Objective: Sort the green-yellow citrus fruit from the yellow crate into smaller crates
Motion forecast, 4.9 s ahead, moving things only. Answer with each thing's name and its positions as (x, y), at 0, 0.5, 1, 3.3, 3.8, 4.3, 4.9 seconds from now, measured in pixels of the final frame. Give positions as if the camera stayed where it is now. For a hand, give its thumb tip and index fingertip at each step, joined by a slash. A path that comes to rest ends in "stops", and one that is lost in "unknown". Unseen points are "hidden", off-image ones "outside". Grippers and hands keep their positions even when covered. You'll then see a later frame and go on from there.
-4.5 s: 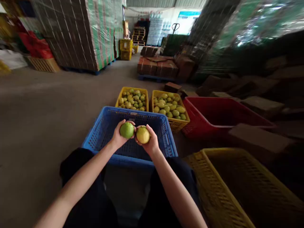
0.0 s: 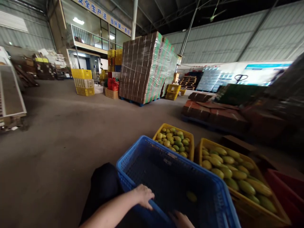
yellow-green oval citrus fruit: (191, 196) (191, 196) (191, 196) (178, 219) (179, 199) stops
blue plastic crate: (173, 187) (172, 189) (173, 201) hidden (179, 195) stops
left hand: (152, 211)/(152, 199) (142, 205)/(143, 192) (140, 211)/(142, 200) unknown

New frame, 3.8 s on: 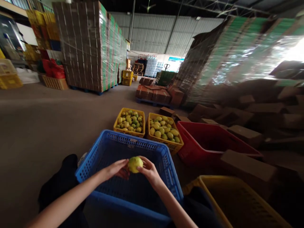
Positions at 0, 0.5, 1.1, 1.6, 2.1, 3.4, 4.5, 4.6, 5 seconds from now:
yellow-green oval citrus fruit: (135, 165) (136, 164) (135, 166) (134, 166) (134, 166) (132, 168) (130, 165) (131, 166) (130, 172)
left hand: (128, 159)/(131, 167) (130, 166)/(129, 169) (129, 165)/(126, 174) (129, 165)/(126, 170) (128, 165)/(126, 170) (124, 169)/(126, 171) (121, 161)/(120, 170) (121, 161)/(121, 169) (127, 166)/(126, 176)
right hand: (138, 168)/(137, 159) (139, 169)/(138, 162) (137, 172)/(138, 165) (135, 176)/(138, 164) (135, 175)/(138, 162) (131, 176)/(135, 163) (132, 168)/(132, 162) (134, 167)/(132, 163) (132, 170)/(128, 172)

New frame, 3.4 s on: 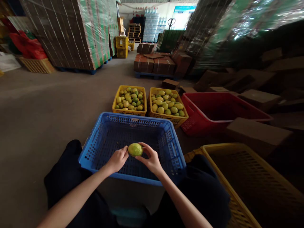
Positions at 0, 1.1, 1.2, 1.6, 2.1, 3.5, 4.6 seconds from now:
yellow-green oval citrus fruit: (135, 150) (132, 148) (133, 149) (133, 154) (143, 161) (139, 148) (139, 147)
left hand: (128, 151)/(130, 151) (122, 144)/(123, 152) (122, 144)/(124, 152) (129, 148)/(131, 156) (140, 149)/(140, 162) (139, 156)/(137, 147) (139, 156)/(136, 144)
right hand: (135, 157)/(138, 144) (135, 150)/(135, 143) (137, 149)/(134, 144) (135, 152)/(131, 153) (139, 156)/(140, 157) (141, 139)/(139, 143) (143, 140)/(137, 143)

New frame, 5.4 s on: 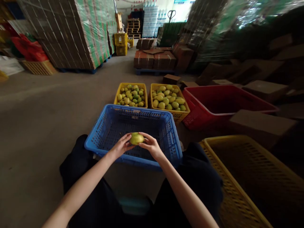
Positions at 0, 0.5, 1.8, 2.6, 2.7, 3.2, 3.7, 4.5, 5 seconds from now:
yellow-green oval citrus fruit: (136, 139) (131, 140) (130, 133) (139, 138) (138, 139) (131, 140) (137, 141) (132, 140) (137, 141)
right hand: (139, 144)/(139, 134) (133, 145)/(134, 136) (138, 140)/(138, 134) (137, 143)/(141, 135) (137, 145)/(140, 135) (136, 142)/(136, 137) (137, 140)/(137, 136) (132, 146)/(134, 136) (139, 137)/(135, 140)

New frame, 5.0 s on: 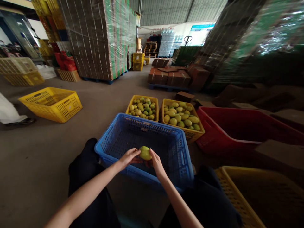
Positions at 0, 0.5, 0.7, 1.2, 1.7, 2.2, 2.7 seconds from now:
yellow-green oval citrus fruit: (145, 153) (141, 160) (142, 162) (145, 152) (150, 150) (145, 154) (145, 157)
left hand: (141, 150)/(138, 154) (136, 151)/(141, 162) (140, 153)/(147, 163) (147, 161)/(143, 147) (144, 149)/(146, 151) (142, 147)/(145, 150) (143, 150)/(144, 148)
right hand: (149, 149)/(143, 152) (142, 154)/(140, 156) (143, 157)/(142, 156) (150, 148)/(145, 155) (148, 152)/(151, 146) (143, 161)/(146, 149) (145, 152)/(143, 152)

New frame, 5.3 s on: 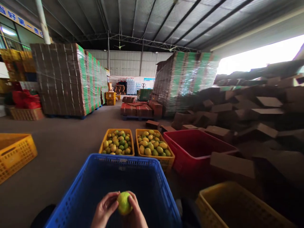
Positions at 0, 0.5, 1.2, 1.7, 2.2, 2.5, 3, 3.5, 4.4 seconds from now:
yellow-green oval citrus fruit: (124, 203) (120, 209) (121, 204) (114, 203) (119, 198) (116, 199) (118, 200) (118, 209) (119, 203)
left hand: (117, 202)/(118, 196) (114, 204)/(118, 202) (114, 199)/(116, 198) (113, 211)/(112, 194) (112, 196)/(115, 195) (111, 197)/(113, 194) (113, 200)/(115, 189) (108, 198)/(110, 191) (115, 210)/(115, 195)
right hand: (131, 195)/(126, 194) (125, 201)/(125, 202) (120, 205)/(122, 197) (121, 199)/(116, 209) (117, 212)/(122, 190) (118, 208)/(120, 189) (115, 211)/(119, 190) (111, 221)/(117, 197) (114, 213)/(120, 191)

